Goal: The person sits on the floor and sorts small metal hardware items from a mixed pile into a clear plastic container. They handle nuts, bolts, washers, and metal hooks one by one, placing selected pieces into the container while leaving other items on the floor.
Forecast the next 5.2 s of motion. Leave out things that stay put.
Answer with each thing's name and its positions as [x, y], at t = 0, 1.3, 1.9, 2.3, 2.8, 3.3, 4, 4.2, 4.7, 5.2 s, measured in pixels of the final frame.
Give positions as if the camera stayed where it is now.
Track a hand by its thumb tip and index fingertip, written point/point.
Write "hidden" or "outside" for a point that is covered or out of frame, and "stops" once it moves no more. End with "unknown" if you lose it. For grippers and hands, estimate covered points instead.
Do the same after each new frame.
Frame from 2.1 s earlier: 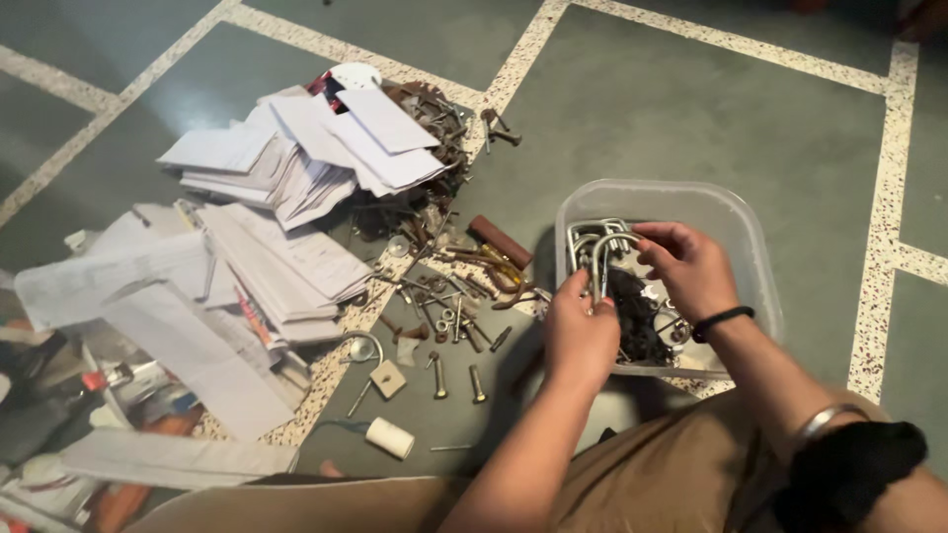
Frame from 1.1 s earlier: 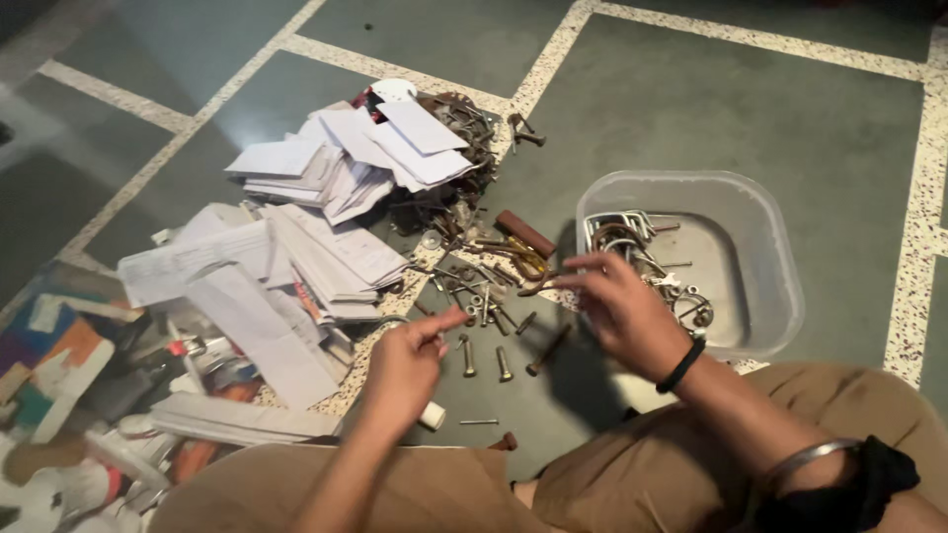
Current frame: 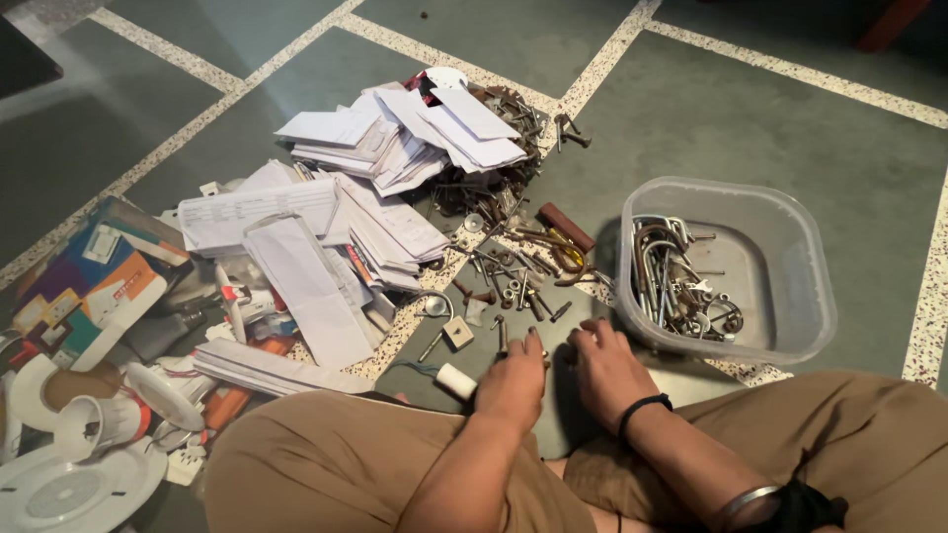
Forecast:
curved steel hook: [434, 295] [454, 323] [511, 318] [617, 269] [686, 231] [690, 215] [676, 238] [678, 231] [651, 228] [663, 224]
left hand: [530, 391]/[528, 349] [487, 358]/[455, 336] [531, 318]/[520, 315] [598, 295]/[599, 297] [679, 279]/[656, 240] [671, 267]/[660, 205] [648, 278]/[655, 220] [654, 273]/[655, 218] [662, 258]/[661, 232] [664, 267]/[664, 238]
right hand: [584, 367]/[576, 341] [556, 406]/[535, 371] [562, 362]/[557, 314] [646, 277]/[647, 261] [709, 219]/[699, 222] [725, 201]/[707, 228] [689, 230]/[710, 262] [695, 226]/[717, 260] [662, 233]/[655, 232] [681, 231]/[675, 222]

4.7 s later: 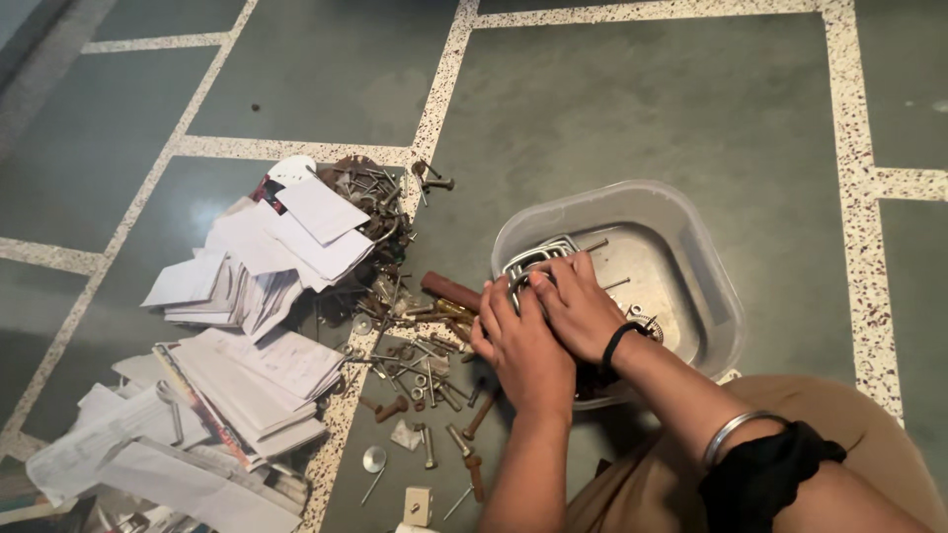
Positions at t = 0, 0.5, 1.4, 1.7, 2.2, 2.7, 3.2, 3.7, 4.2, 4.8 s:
stack of folded white papers: [307, 230] [307, 230] [307, 230] [266, 241] [194, 313] [210, 295] stops
pile of mixed screws and bolts: [367, 237] [367, 237] [367, 237] [367, 237] [367, 237] [367, 237] [357, 249] [379, 273] [366, 272] [383, 279]
left hand: [544, 312]/[532, 284] [543, 330]/[531, 298] [225, 393]/[241, 381] [227, 390]/[237, 375] [225, 399]/[237, 389] [254, 389]/[265, 380] [295, 376]/[301, 373] [271, 388]/[291, 378] [274, 384]/[298, 376] [325, 377]/[346, 375]
right hand: [537, 279]/[538, 271] [546, 281]/[542, 268] [353, 299]/[306, 234] [304, 277]/[273, 255] [259, 388]/[208, 356] [316, 318]/[290, 293] [329, 307]/[336, 264] [379, 373]/[363, 324] [326, 379]/[319, 358] [417, 370]/[419, 364]

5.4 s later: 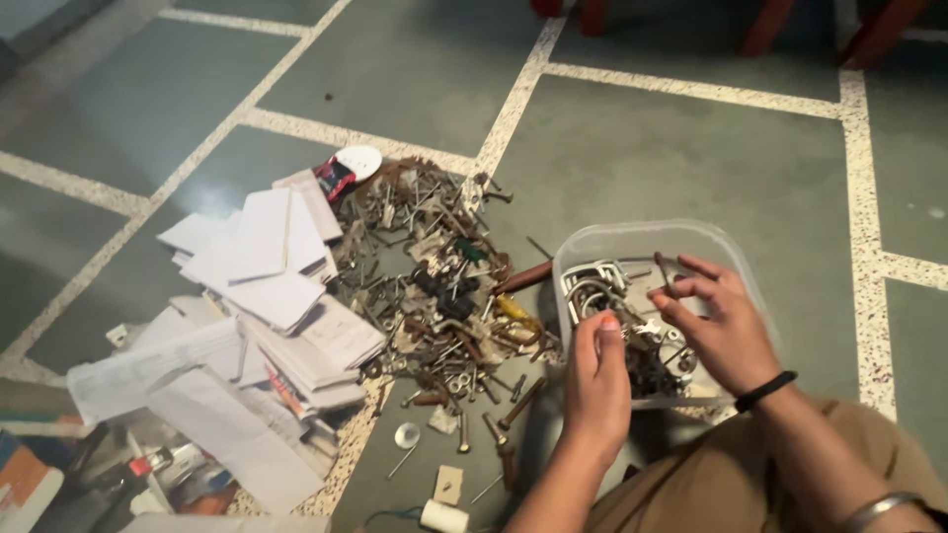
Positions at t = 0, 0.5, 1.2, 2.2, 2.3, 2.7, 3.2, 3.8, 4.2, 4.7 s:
dark metal hook: [662, 274] [615, 302] [594, 305] hidden hidden hidden hidden hidden hidden hidden
steel J-hook bolt: hidden hidden hidden hidden hidden hidden hidden hidden [444, 373] [468, 356]
pile of mixed screws and bolts: [430, 281] [430, 281] [430, 281] [430, 281] [415, 253] [409, 259] [404, 266] [417, 281] stops
left hand: [606, 331]/[609, 325] [602, 324]/[585, 321] [579, 325]/[577, 315] [395, 332]/[413, 329] [401, 334]/[416, 336] [398, 329]/[414, 336] [421, 347]/[435, 353] [419, 357]/[438, 363] [455, 366]/[438, 365] [470, 372]/[470, 347]
right hand: [663, 304]/[668, 301] [643, 279]/[620, 291] [607, 339]/[588, 310] [453, 265]/[445, 225] [446, 255]/[434, 215] [427, 259]/[418, 245] [451, 367]/[434, 357] [447, 384]/[430, 344] [492, 425]/[452, 402] [507, 380]/[502, 331]

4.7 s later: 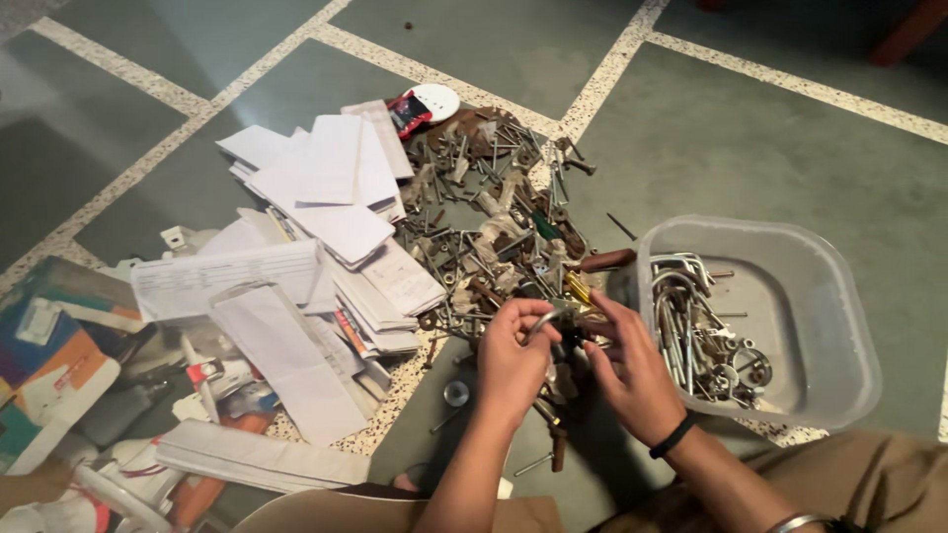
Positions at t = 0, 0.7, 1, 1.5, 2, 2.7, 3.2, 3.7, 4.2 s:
steel J-hook bolt: [545, 318] [572, 297] [587, 308] [609, 333] [583, 351] [530, 327] [669, 283] [666, 279] [657, 269]
left hand: [544, 335]/[548, 310] [559, 337]/[550, 345] [579, 351]/[575, 370] [596, 378]/[599, 321] [575, 387]/[570, 342] [524, 375]/[527, 340] [616, 335]/[636, 319] [650, 298]/[656, 296] [640, 280]/[648, 280]
right hand: [589, 349]/[593, 299] [624, 309]/[606, 298] [638, 332]/[621, 307] [665, 371]/[648, 338] [641, 382]/[614, 357] [597, 338]/[580, 341] [721, 290]/[704, 283] [691, 300]/[696, 268] [682, 309]/[681, 258]

